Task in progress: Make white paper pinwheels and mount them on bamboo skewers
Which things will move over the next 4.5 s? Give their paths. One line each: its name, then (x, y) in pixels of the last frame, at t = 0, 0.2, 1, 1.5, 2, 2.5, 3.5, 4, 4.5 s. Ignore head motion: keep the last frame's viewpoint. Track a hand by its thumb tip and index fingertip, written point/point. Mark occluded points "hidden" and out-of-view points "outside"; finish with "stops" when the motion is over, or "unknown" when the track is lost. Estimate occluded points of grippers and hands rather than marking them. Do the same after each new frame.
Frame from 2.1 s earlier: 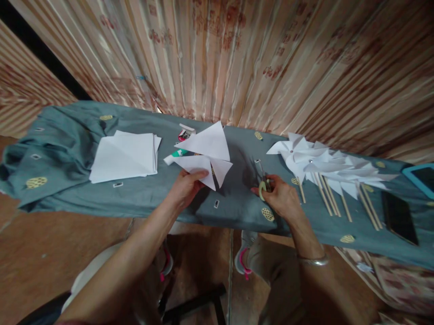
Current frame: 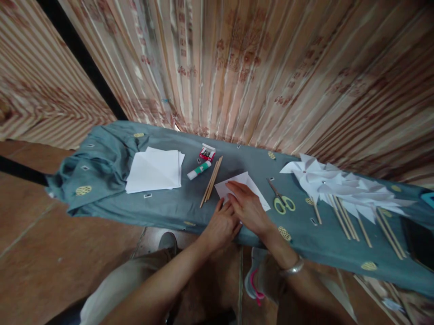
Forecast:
green and white glue stick: (199, 170) (198, 171) (238, 198) (244, 199) (247, 196) (273, 184) (266, 184) (255, 186) (251, 190)
white glue stick cap: (192, 175) (192, 176) (225, 196) (232, 206) (239, 206) (240, 219) (235, 211) hidden hidden
left hand: (242, 224)/(245, 215) (243, 225)/(246, 217) (229, 203)/(229, 188) (241, 212)/(239, 205) (251, 208)/(247, 212) (244, 223)/(247, 216) (242, 214)/(244, 213) (239, 211)/(244, 205) (239, 216)/(244, 205)
right hand: (230, 193)/(223, 183) (207, 175)/(197, 171) (238, 203)/(233, 196) (249, 201)/(245, 195) (252, 191)/(247, 193) (278, 178)/(275, 184) (267, 180)/(267, 176) (250, 190)/(254, 180) (244, 196)/(246, 194)

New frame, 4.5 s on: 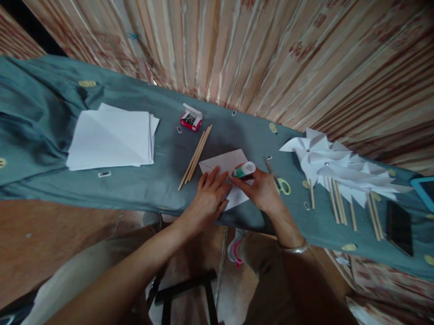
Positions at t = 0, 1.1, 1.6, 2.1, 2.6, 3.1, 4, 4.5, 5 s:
green and white glue stick: (243, 171) (244, 172) (241, 170) (242, 168) (243, 171) (240, 172) (271, 163) (249, 174) hidden
left hand: (225, 200)/(232, 188) (233, 187)/(230, 177) (231, 187)/(229, 176) (231, 189)/(229, 176) (231, 188)/(229, 177) (232, 188)/(229, 176) (231, 188)/(229, 170) (233, 197)/(229, 195) (232, 198)/(228, 197)
right hand: (232, 178)/(235, 175) (234, 180)/(233, 172) (233, 177)/(232, 173) (233, 176)/(235, 171) (235, 179)/(235, 176) (232, 178)/(232, 174) (260, 168)/(258, 168) (235, 181)/(236, 176) unknown

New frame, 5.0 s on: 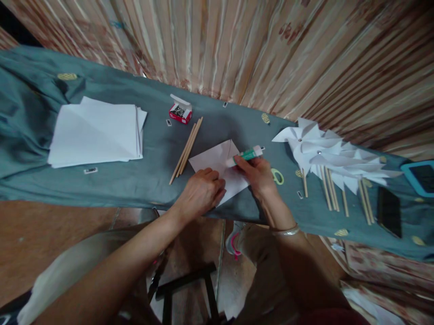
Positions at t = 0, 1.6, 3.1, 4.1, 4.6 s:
green and white glue stick: hidden (231, 165) (167, 146) stops
white glue stick cap: hidden (213, 171) (154, 152) stops
left hand: (224, 190)/(221, 189) (214, 175)/(220, 159) (195, 177)/(203, 159) (223, 204)/(223, 190) (218, 194)/(223, 185)

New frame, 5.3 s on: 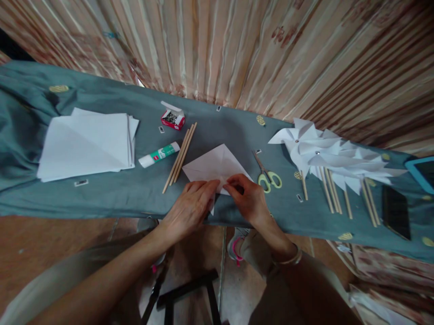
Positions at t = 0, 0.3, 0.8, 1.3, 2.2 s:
left hand: (211, 200)/(220, 184) (209, 198)/(217, 177) (207, 197)/(217, 174) (207, 197)/(223, 174) (212, 196)/(223, 173)
right hand: (225, 185)/(226, 185) (225, 185)/(226, 185) (224, 184)/(226, 184) (224, 183)/(225, 183) (221, 193)/(215, 189)

